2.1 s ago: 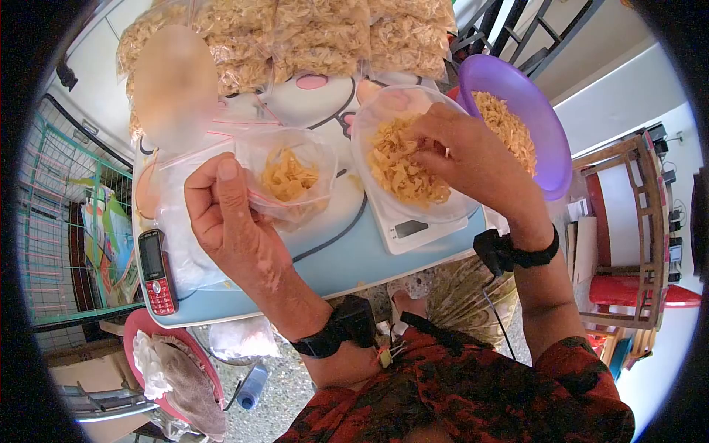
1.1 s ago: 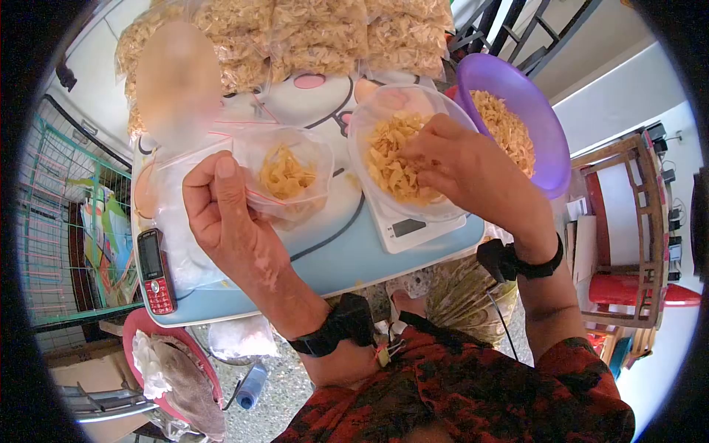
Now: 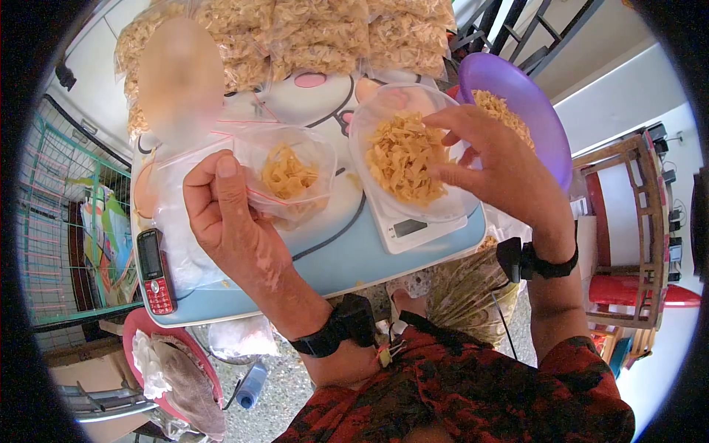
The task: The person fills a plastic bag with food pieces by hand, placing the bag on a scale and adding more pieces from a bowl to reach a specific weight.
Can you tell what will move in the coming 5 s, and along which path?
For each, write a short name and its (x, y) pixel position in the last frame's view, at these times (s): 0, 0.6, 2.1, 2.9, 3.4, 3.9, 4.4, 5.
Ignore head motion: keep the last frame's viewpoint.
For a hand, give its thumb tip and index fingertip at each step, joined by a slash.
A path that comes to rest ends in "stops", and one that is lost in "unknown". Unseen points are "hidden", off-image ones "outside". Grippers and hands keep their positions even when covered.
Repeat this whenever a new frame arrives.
clear zip bag of dried food strips: (290, 177) (289, 178) (288, 194) (281, 197) (265, 195) (256, 192) (272, 192) (290, 183)
left hand: (223, 164)/(223, 162) (223, 165)/(221, 162) (235, 160)/(235, 154) (223, 162)/(224, 158) (213, 170)/(213, 164) (208, 172)/(203, 167) (199, 176)/(197, 165) (220, 163)/(217, 157)
right hand: (445, 165)/(433, 125) (431, 167)/(411, 151) (302, 171)/(304, 162) (272, 168)/(286, 153) (312, 211)/(285, 198) (298, 224)/(282, 207) (432, 143)/(414, 114) (433, 167)/(428, 143)

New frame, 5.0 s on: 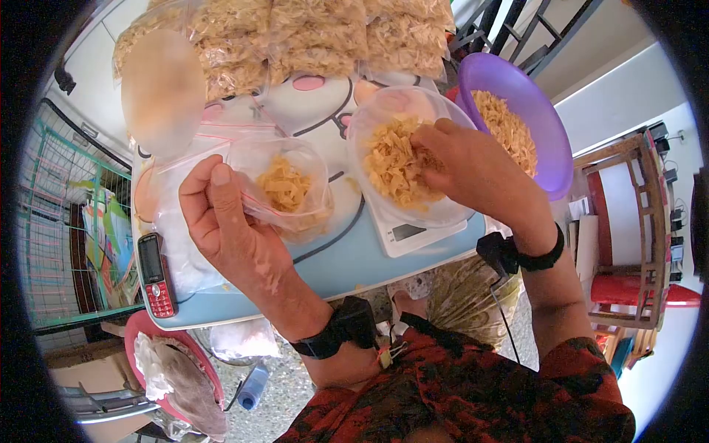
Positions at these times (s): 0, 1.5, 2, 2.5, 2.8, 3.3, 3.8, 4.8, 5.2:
clear zip bag of dried food strips: (287, 189) (280, 194) (279, 194) (280, 194) (281, 194) (284, 194) (280, 200) (262, 200) (275, 191)
handful of dried yellow strips: hidden (442, 118) (434, 123) (434, 118) (436, 116) (436, 123) (290, 159) hidden hidden
left hand: (217, 171)/(214, 164) (207, 173)/(207, 165) (205, 173)/(205, 166) (206, 174)/(206, 165) (209, 173)/(207, 165) (214, 177)/(210, 168) (214, 173)/(212, 165) (199, 180)/(199, 173) (208, 175)/(208, 168)
right hand: (431, 171)/(426, 146) (459, 120)/(437, 98) (458, 137)/(428, 99) (464, 116)/(433, 97) (457, 125)/(431, 102) (454, 126)/(432, 104) (288, 177)/(284, 149) (388, 118)/(367, 103) (452, 158)/(445, 136)

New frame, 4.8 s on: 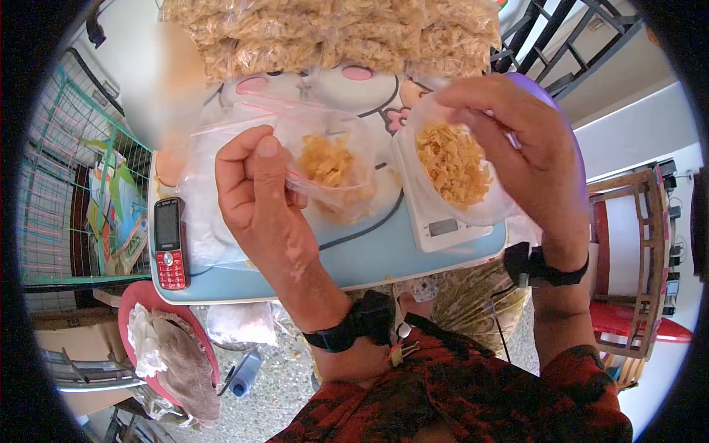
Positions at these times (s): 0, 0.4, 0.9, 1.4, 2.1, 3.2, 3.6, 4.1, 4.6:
clear zip bag of dried food strips: (330, 171) (342, 165) stops
handful of dried yellow strips: hidden hidden hidden hidden hidden (507, 123) (529, 113) (541, 111) (473, 128)
left hand: (266, 138)/(262, 132) (276, 134)/(273, 129) stops
right hand: (469, 116)/(453, 99) (500, 163)/(495, 142) (451, 149)/(452, 119) (489, 134)/(492, 128) (475, 167)/(478, 137) (522, 123)/(502, 110) (546, 118)/(522, 95) (557, 112)/(533, 93) (482, 137)/(483, 119)

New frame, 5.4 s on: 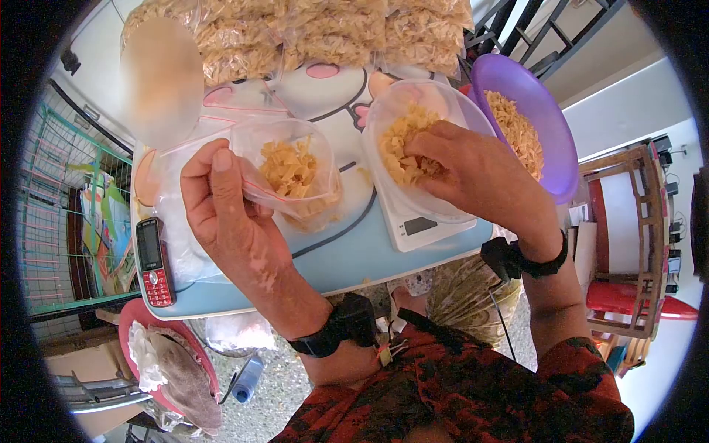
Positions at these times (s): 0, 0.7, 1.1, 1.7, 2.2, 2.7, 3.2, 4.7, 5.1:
clear zip bag of dried food strips: (292, 176) (292, 177) (293, 176) (291, 177) (293, 176) (292, 177) (297, 177) (281, 195) (287, 188)
handful of dried yellow strips: hidden (456, 122) (465, 118) (468, 115) (477, 110) (477, 107) (476, 108) hidden hidden
right hand: (433, 180)/(418, 152) (473, 139)/(468, 117) (481, 127)/(471, 123) (481, 122)/(474, 121) (494, 122)/(474, 100) (505, 119)/(469, 87) (504, 108)/(471, 91) (308, 206)/(305, 182) (320, 182)/(303, 164)

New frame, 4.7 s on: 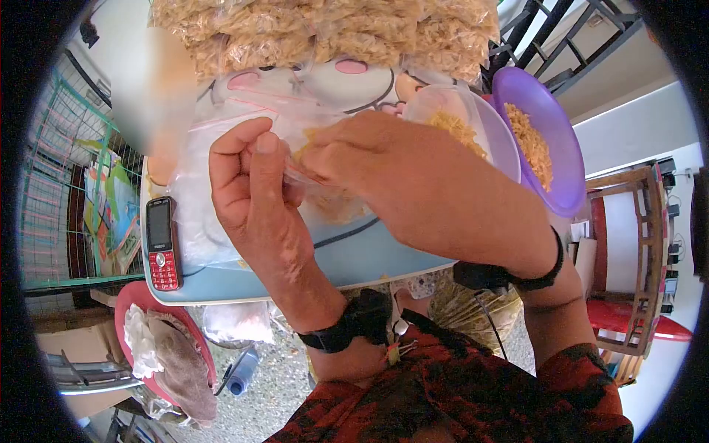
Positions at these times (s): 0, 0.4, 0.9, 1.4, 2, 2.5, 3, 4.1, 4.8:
clear zip bag of dried food strips: (321, 179) (329, 173) (339, 162) (349, 157) (339, 162) stops
left hand: (267, 136)/(259, 126) (268, 135)/(259, 123) (272, 135)/(264, 124) (284, 126)/(276, 116) (268, 134)/(262, 121) (270, 129)/(263, 119) (264, 133)/(258, 123) stops
right hand: (351, 193)/(348, 168) (370, 169)/(353, 149) (510, 154)/(508, 129) (458, 159)/(474, 133) (483, 142)/(487, 134) (463, 150)/(452, 110) (476, 138)/(477, 127) (460, 178)/(445, 149) (494, 132)/(486, 113)

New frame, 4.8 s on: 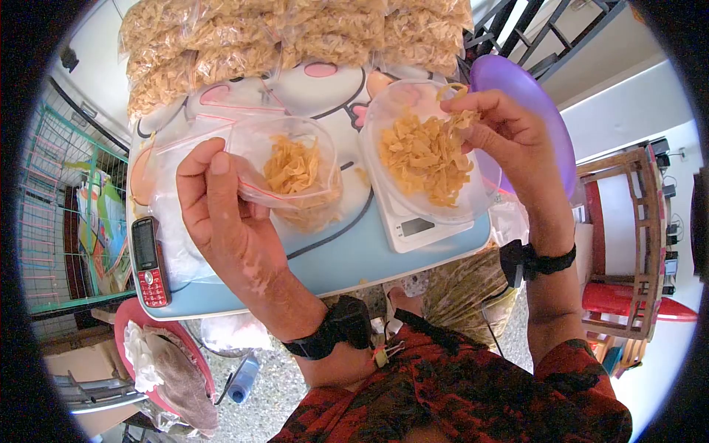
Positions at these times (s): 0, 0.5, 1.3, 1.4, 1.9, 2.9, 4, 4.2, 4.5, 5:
clear zip bag of dried food strips: (295, 175) (295, 175) (261, 200) (259, 205) (261, 187) (267, 196) (380, 377) (370, 383) (342, 393) (398, 407)
handful of dried yellow strips: (460, 113) (472, 101) (248, 176) hidden hidden hidden hidden hidden hidden hidden
left hand: (220, 155)/(216, 142) (224, 155)/(220, 142) (215, 165)/(209, 152) (219, 167)/(212, 154) (207, 168)/(204, 159) (217, 169)/(208, 157) (313, 386)/(262, 359) (293, 377)/(238, 352) (271, 374)/(216, 348) (361, 419)/(278, 396)
right hand: (464, 127)/(456, 107) (480, 102)/(466, 73) (296, 209)/(266, 191) (289, 205)/(265, 184) (272, 193)/(254, 161) (313, 209)/(273, 185) (449, 341)/(453, 308) (451, 346)/(452, 325) (448, 359)/(451, 324) (432, 399)/(423, 367)

